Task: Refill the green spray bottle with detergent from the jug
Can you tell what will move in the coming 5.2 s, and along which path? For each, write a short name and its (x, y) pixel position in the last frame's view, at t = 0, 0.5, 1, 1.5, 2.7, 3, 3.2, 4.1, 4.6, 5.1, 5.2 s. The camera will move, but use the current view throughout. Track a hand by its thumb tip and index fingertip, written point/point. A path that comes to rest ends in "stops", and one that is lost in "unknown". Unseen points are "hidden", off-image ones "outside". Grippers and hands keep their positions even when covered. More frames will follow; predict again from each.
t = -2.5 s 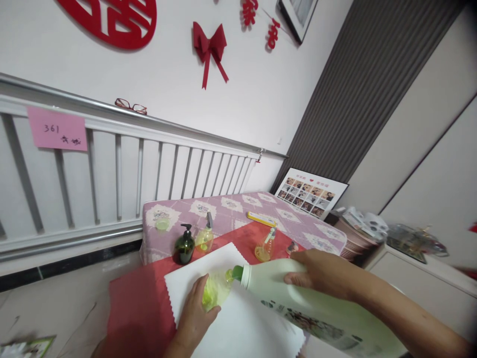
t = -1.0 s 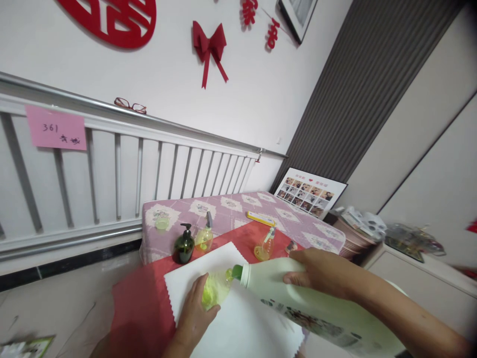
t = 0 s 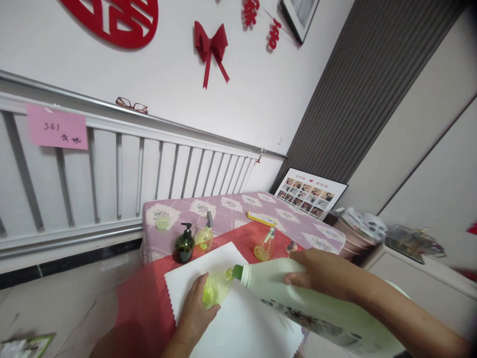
white detergent jug: (313, 303) (313, 303) (314, 303) (314, 304) (315, 305) (315, 306) (308, 315) (240, 258) stops
green ribbed spray bottle: (216, 287) (216, 287) (216, 287) (217, 287) (216, 287) (216, 287) (214, 287) (205, 285) stops
left hand: (213, 305)/(206, 275) (213, 304)/(206, 274) (213, 304)/(206, 273) (213, 305)/(206, 273) (212, 304)/(206, 273) (212, 303)/(206, 274) (212, 303)/(204, 274) (206, 295)/(193, 271) (204, 299)/(193, 276) (206, 298)/(195, 273) (206, 298)/(195, 273)

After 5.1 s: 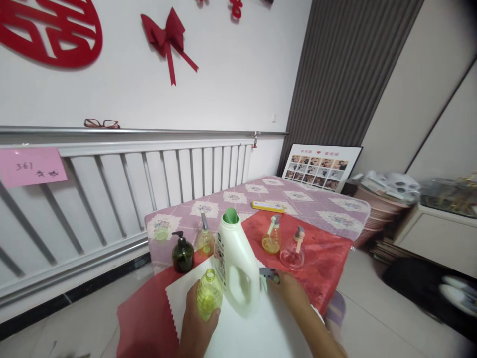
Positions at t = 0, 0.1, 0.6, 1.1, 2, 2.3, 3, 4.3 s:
green ribbed spray bottle: (209, 294) (209, 293) (222, 308) (231, 340) (233, 344) stops
grey spray head with green trigger: (269, 275) (275, 269) (305, 298) (286, 309) (250, 329) stops
left hand: (210, 307)/(196, 281) (211, 307)/(197, 281) (219, 322)/(209, 288) outside/(217, 315) outside/(220, 318) stops
right hand: (271, 278)/(271, 277) (278, 274)/(277, 279) (295, 300)/(286, 293) unknown

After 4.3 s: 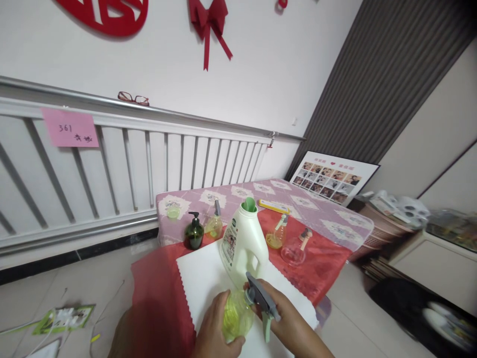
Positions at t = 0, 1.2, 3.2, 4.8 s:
grey spray head with green trigger: (262, 299) (257, 298) (246, 299) (242, 296)
left hand: (232, 341)/(225, 292) (236, 340)/(229, 290) (234, 333)/(228, 285) (238, 308)/(231, 290)
right hand: (252, 303)/(241, 289) (251, 308)/(245, 305) (246, 305)/(244, 300) (240, 308)/(242, 302)

